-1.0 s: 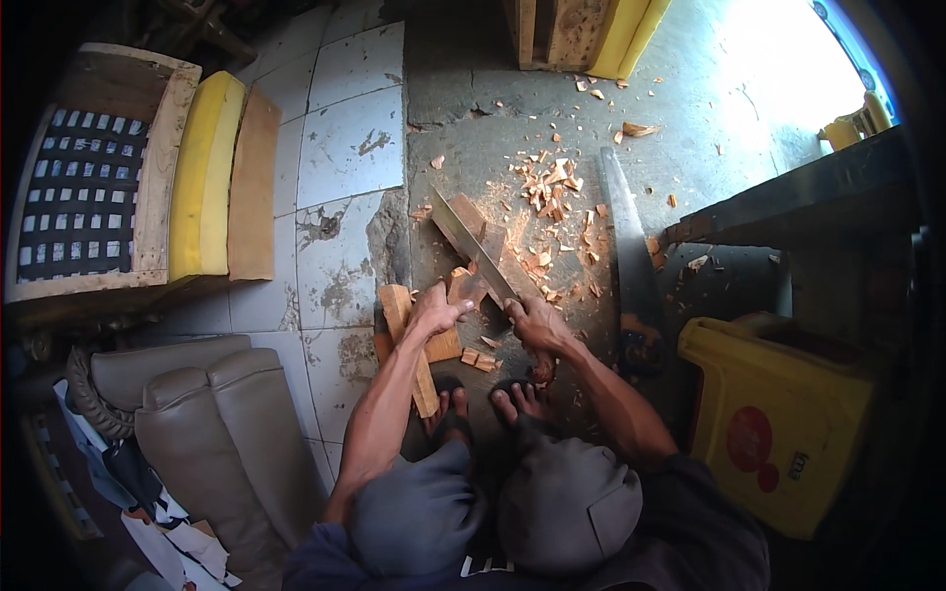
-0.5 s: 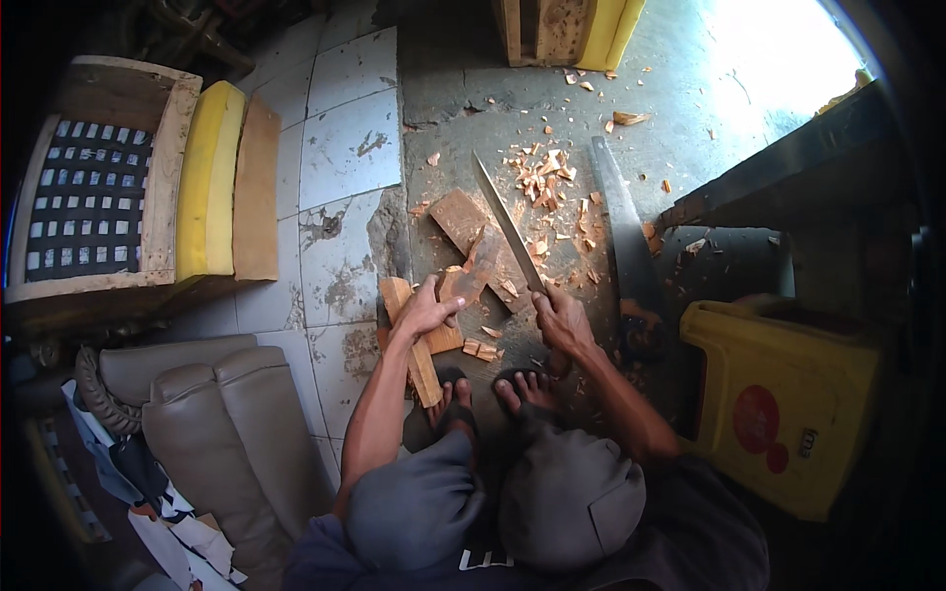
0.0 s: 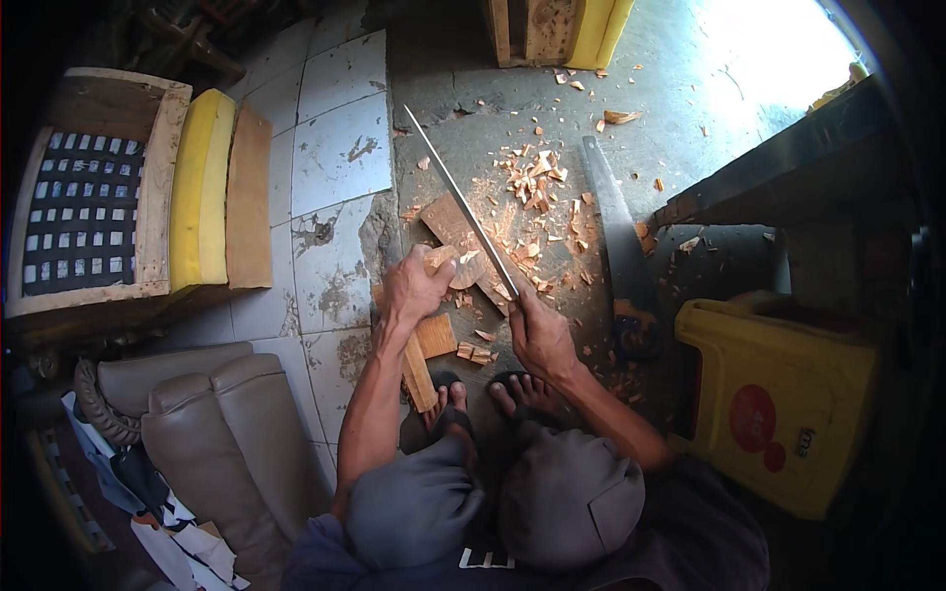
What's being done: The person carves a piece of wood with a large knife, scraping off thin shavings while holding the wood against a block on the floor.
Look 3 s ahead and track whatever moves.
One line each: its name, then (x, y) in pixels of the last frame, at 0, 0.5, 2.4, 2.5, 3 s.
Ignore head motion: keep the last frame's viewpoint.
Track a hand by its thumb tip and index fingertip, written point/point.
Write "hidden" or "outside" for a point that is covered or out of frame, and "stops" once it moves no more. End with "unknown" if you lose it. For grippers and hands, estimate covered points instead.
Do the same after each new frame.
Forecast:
large long-bladed knife: (475, 223) (486, 279) (524, 231) (524, 231) (540, 258)
curved piece of wood: (455, 266) (459, 260) (544, 311) (525, 301) (471, 287)
left hand: (451, 263)/(428, 254) (462, 263)/(436, 261) (511, 318)/(518, 292) (525, 333)/(520, 290) (448, 281)/(478, 285)
right hand: (513, 308)/(512, 278) (497, 296)/(496, 275) (545, 283)/(534, 268) (529, 265)/(517, 249) (563, 322)/(578, 297)

